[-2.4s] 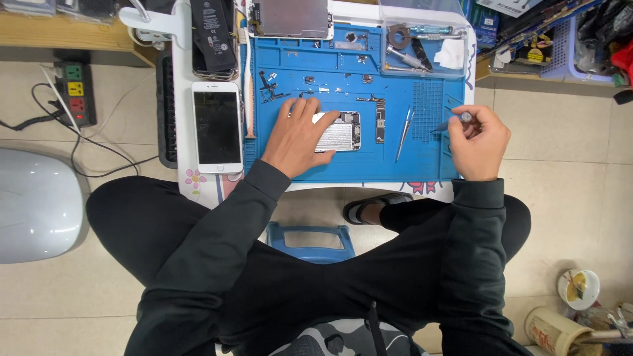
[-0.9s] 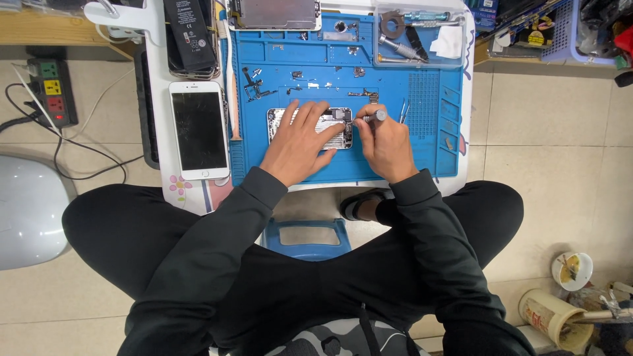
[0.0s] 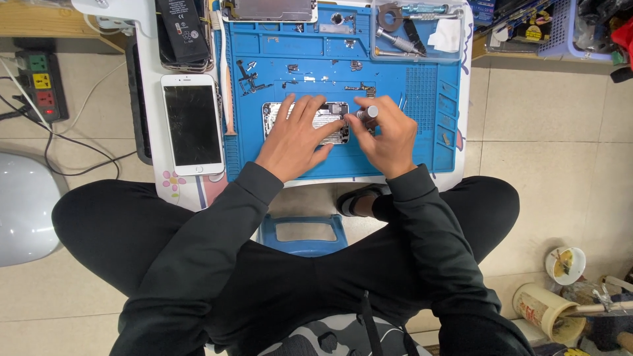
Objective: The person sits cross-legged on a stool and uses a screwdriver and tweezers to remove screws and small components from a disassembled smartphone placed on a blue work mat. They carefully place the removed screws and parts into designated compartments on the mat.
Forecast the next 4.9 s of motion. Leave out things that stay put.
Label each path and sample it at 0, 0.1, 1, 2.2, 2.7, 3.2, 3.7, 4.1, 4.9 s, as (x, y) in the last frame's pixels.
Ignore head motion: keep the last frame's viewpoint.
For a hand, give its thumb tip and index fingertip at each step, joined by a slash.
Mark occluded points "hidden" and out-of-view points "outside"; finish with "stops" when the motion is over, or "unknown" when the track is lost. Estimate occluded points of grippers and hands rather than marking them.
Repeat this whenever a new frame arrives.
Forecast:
silver precision screwdriver: (364, 115) (365, 112) (356, 114) (351, 112) (358, 107) (358, 107) (349, 105) (357, 104) (357, 105)
right hand: (349, 115)/(354, 101) (349, 115)/(365, 90) (353, 108)/(353, 90) (348, 113)/(352, 107) (356, 107)/(360, 101) (350, 103)/(357, 97) (350, 104)/(351, 96) (351, 102)/(357, 91) (348, 115)/(368, 86)

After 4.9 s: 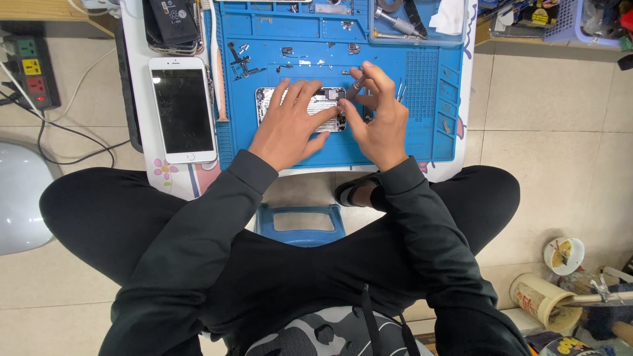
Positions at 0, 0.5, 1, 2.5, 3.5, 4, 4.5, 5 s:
silver precision screwdriver: (354, 89) (359, 84) (358, 85) (352, 89) (358, 86) (358, 85) (360, 84) (354, 75)
right hand: (344, 100)/(365, 68) (350, 97)/(373, 64) (347, 98)/(368, 67) (350, 91)/(354, 81) (351, 95)/(367, 67) (351, 91)/(367, 65) (354, 90)/(371, 64) (348, 81)/(368, 55)

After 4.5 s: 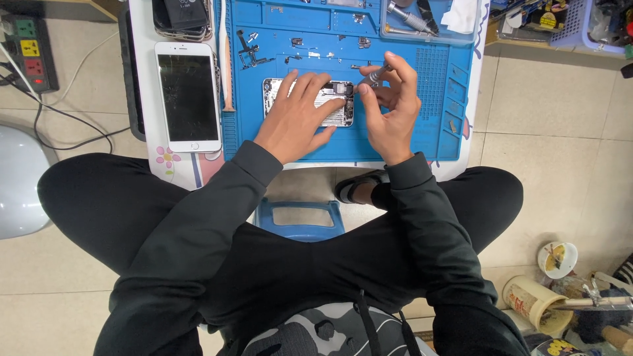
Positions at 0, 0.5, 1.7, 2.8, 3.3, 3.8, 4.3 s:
silver precision screwdriver: (373, 78) (368, 68) (364, 93) (356, 102) (362, 99) (363, 101) (356, 101)
right hand: (365, 84)/(386, 57) (361, 75)/(383, 48) (360, 100)/(371, 75) (365, 99)/(361, 90) (356, 99)/(363, 89) (359, 99)/(365, 96) (363, 98)/(355, 91)

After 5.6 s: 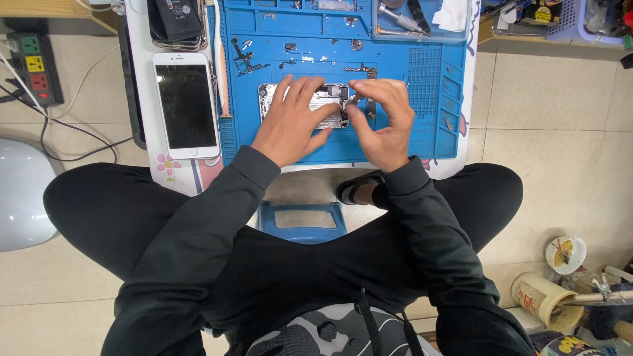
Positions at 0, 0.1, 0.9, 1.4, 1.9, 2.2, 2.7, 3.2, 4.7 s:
silver precision screwdriver: (352, 100) (352, 99) (355, 92) (368, 74) (358, 70) (356, 71) (356, 70) (360, 69) (462, 73)
left hand: (329, 128)/(333, 109) (328, 127)/(333, 108) (329, 127)/(333, 110) (329, 126)/(335, 106) (329, 126)/(336, 106) (329, 126)/(336, 105) (329, 126)/(336, 106) (333, 128)/(335, 92) (333, 128)/(335, 87)
right hand: (348, 102)/(350, 87) (347, 104)/(353, 86) (352, 105)/(365, 68) (356, 85)/(388, 51) (349, 81)/(377, 45) (346, 84)/(373, 48) (346, 83)/(371, 49) (346, 84)/(372, 48) (471, 68)/(470, 68)

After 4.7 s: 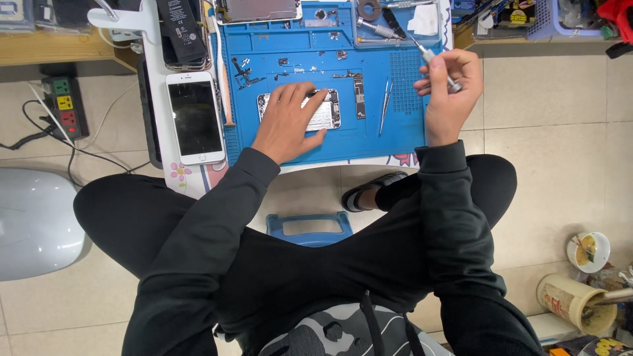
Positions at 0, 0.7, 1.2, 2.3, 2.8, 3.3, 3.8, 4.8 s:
silver precision screwdriver: (434, 64) (422, 63) stops
left hand: (326, 128)/(325, 90) (328, 134)/(327, 92) (264, 45)/(261, 41) (259, 43)/(254, 42) (267, 42)/(255, 39) (255, 45)/(255, 41) (263, 26)/(262, 31) (258, 38)/(259, 47)
right hand: (438, 56)/(438, 57) (420, 64)/(433, 50) (429, 61)/(443, 49) (518, 39)/(514, 37) (464, 41)/(474, 28) (501, 45)/(504, 41) (512, 54)/(513, 49) (502, 78)/(501, 74)

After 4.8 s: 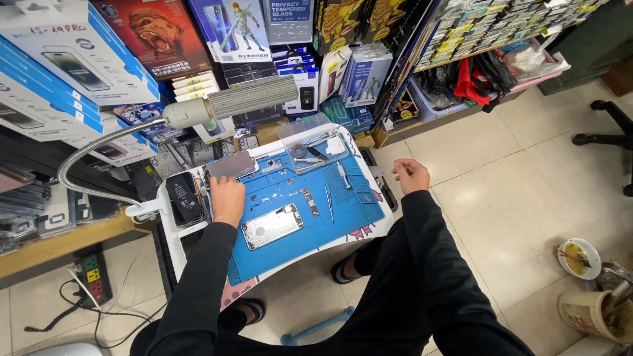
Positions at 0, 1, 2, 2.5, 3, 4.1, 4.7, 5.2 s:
small metal phone component: hidden hidden hidden hidden (246, 241) (268, 212) (279, 218) (285, 217)
left hand: (233, 192)/(235, 197) (236, 196)/(240, 196) (237, 193)/(238, 191) (234, 190)/(236, 190) (239, 238)/(244, 234) (270, 220)/(269, 214) (274, 227)/(274, 220) (289, 243)/(285, 223)
right hand: (396, 164)/(395, 162) (392, 168)/(390, 167) (390, 171)/(387, 170) (402, 179)/(400, 177) (398, 196)/(396, 192) (275, 222)/(270, 216) (288, 218)/(286, 213) (289, 218)/(288, 213)

